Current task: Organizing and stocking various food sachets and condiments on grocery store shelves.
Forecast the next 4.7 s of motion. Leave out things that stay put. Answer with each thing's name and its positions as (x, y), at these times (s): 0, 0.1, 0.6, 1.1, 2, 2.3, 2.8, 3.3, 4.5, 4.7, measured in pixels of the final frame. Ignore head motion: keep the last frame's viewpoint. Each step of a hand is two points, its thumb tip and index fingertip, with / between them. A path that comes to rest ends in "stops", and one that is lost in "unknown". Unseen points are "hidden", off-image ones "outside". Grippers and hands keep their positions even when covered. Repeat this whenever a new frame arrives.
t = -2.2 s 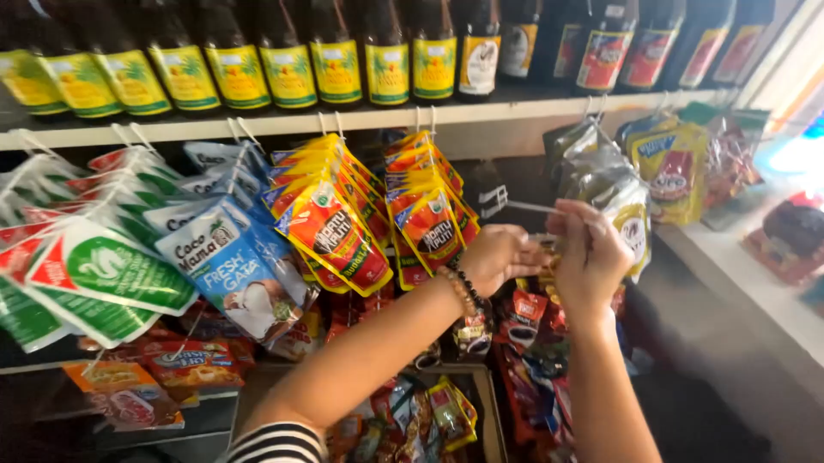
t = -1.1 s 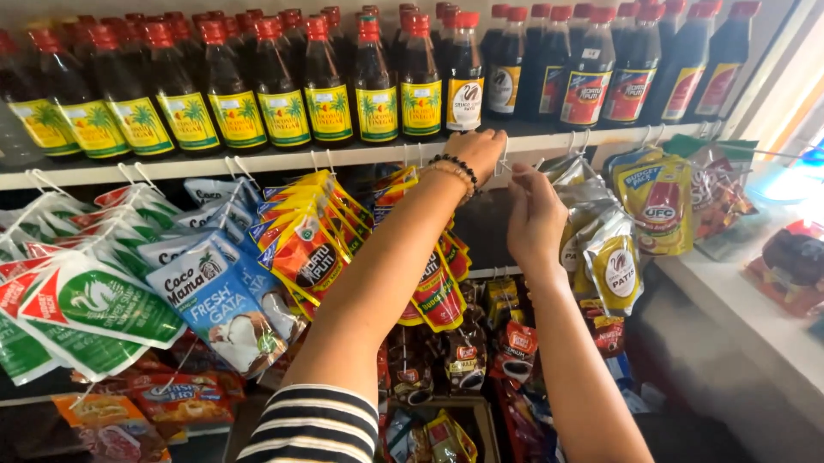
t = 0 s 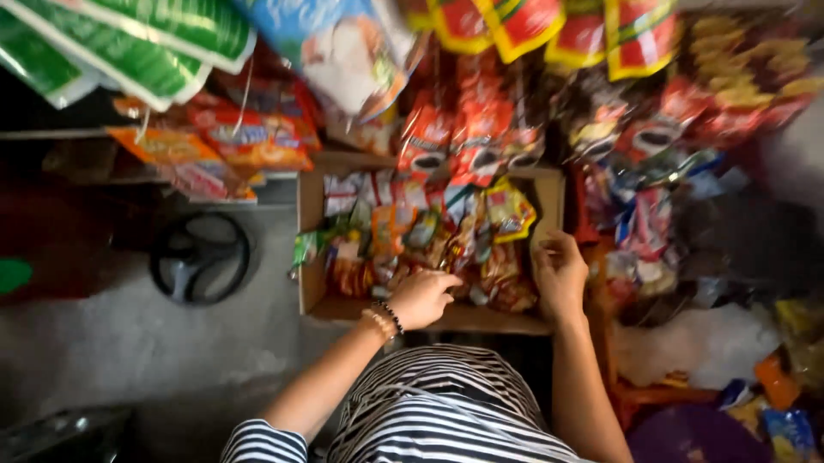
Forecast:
green pineapple tidbits pouch: (422, 229) (422, 229) (422, 229) (422, 229) (427, 229) (426, 281) (434, 327) (487, 329) outside outside
left hand: (451, 301)/(458, 288) (441, 309)/(446, 295) (434, 346)/(434, 322) (435, 339)/(433, 316) (432, 318)/(430, 312) (404, 279)/(421, 291) (421, 309)/(433, 309) (486, 297)/(496, 297) outside outside
right hand: (537, 249)/(546, 234) (518, 268)/(527, 252) (466, 324)/(471, 309) (433, 258)/(446, 244) (431, 254)/(430, 261) (429, 302)/(430, 313) (466, 329)/(471, 316) (505, 311)/(509, 307) outside outside

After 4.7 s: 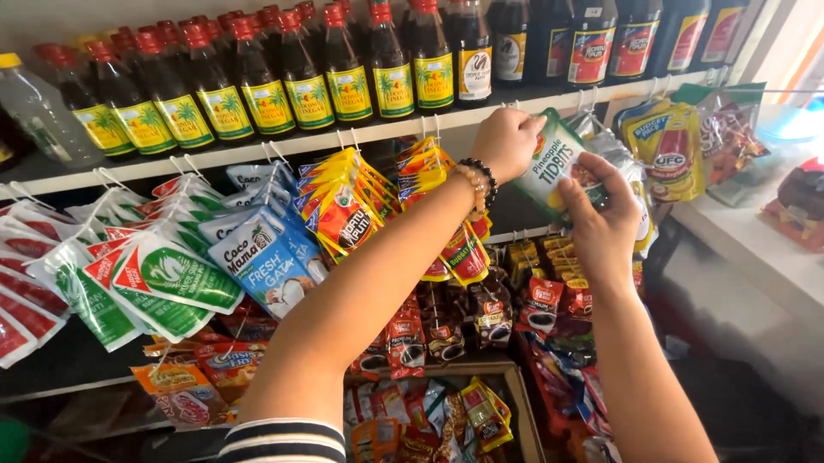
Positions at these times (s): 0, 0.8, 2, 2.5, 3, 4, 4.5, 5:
green pineapple tidbits pouch: (556, 163) (557, 172) (495, 154) (496, 173) stops
left hand: (544, 116)/(532, 137) (546, 112)/(533, 132) (495, 201)/(491, 193) (508, 368)/(512, 335) outside outside outside/(349, 462) outside
right hand: (564, 182)/(579, 158) (568, 187)/(581, 162) (501, 181)/(519, 159) (522, 315)/(525, 301) (435, 445)/(433, 431) outside outside outside

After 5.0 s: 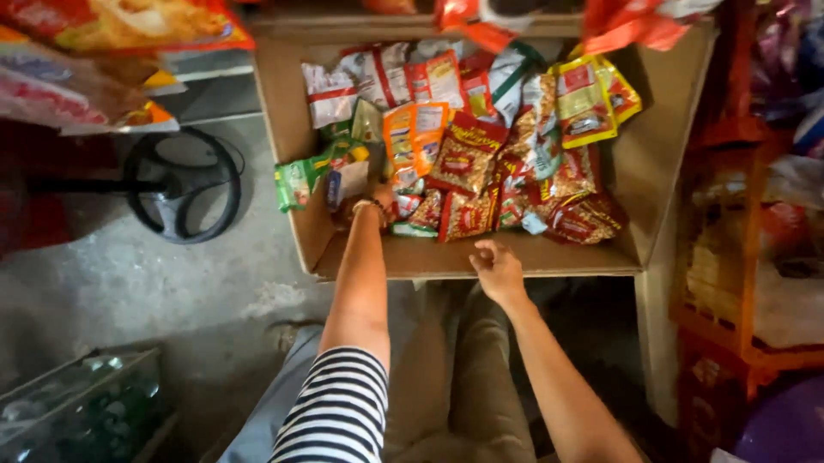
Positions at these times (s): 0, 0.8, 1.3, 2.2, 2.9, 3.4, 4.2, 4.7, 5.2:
green pineapple tidbits pouch: hidden hidden (415, 224) (530, 248) outside hidden hidden hidden hidden
left hand: (389, 179)/(391, 179) (408, 184)/(406, 189) (411, 248)/(418, 236) (504, 296)/(504, 287) outside unknown
right hand: (471, 257)/(479, 245) (453, 236)/(451, 228) (447, 231)/(448, 230) (524, 294)/(534, 268) outside unknown

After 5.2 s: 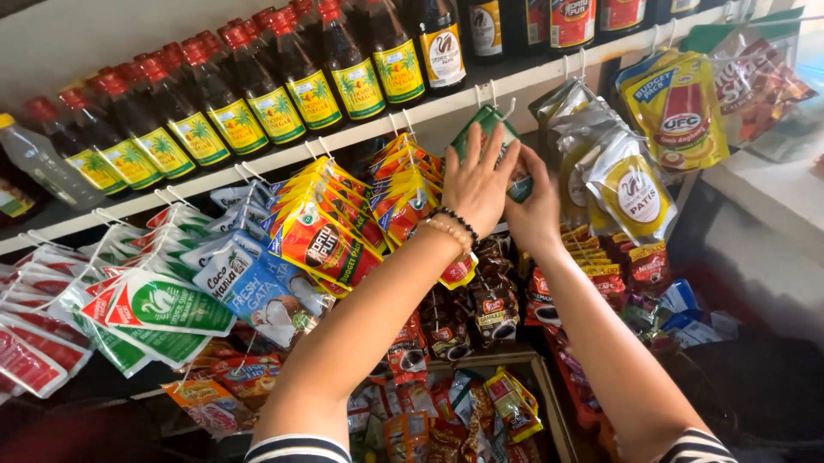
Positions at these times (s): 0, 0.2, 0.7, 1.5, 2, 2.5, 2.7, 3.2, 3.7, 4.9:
green pineapple tidbits pouch: (367, 420) (367, 420) (367, 420) (367, 420) (367, 420) (367, 420) (367, 420) (367, 420) (376, 419) outside
orange snack packet: (394, 423) (394, 423) (394, 423) (394, 423) (394, 423) (394, 423) (394, 423) (394, 423) (417, 402) (453, 459)
left hand: (497, 178)/(512, 140) (491, 178)/(511, 141) (495, 188)/(504, 157) (462, 436)/(472, 395) outside outside outside outside outside outside
right hand: (496, 189)/(519, 146) (496, 181)/(518, 140) (485, 180)/(511, 146) (486, 390)/(481, 367) (475, 462)/(473, 444) outside outside (386, 445)/(380, 425) (386, 419)/(379, 401) outside

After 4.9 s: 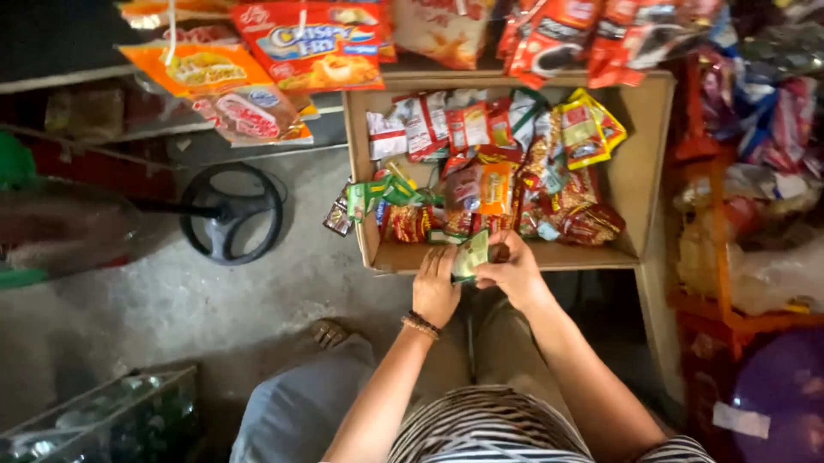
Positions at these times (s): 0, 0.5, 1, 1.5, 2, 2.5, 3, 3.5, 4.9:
green pineapple tidbits pouch: (472, 257) (589, 272) (703, 246) outside hidden hidden hidden hidden hidden
left hand: (452, 279)/(453, 245) (574, 286)/(575, 287) (642, 234)/(621, 228) outside outside unknown
right hand: (477, 265)/(487, 244) (588, 259)/(603, 241) (648, 251)/(665, 235) (818, 188)/outside outside unknown

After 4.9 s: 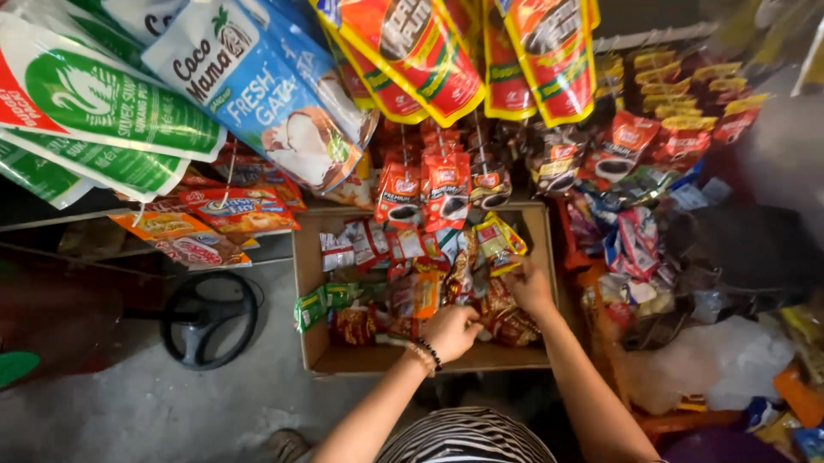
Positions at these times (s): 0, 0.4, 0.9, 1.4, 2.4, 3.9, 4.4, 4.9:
green pineapple tidbits pouch: hidden hidden (486, 254) (490, 258) (439, 331) outside outside outside
left hand: (480, 325)/(477, 319) (434, 337)/(432, 335) (417, 359)/(417, 328) (419, 359)/(420, 328) (426, 306)/(432, 300) outside/(812, 38) outside outside
right hand: (504, 275)/(510, 258) (469, 299)/(476, 288) (475, 269)/(482, 266) (508, 267)/(507, 270) (469, 311)/(447, 311) outside outside outside

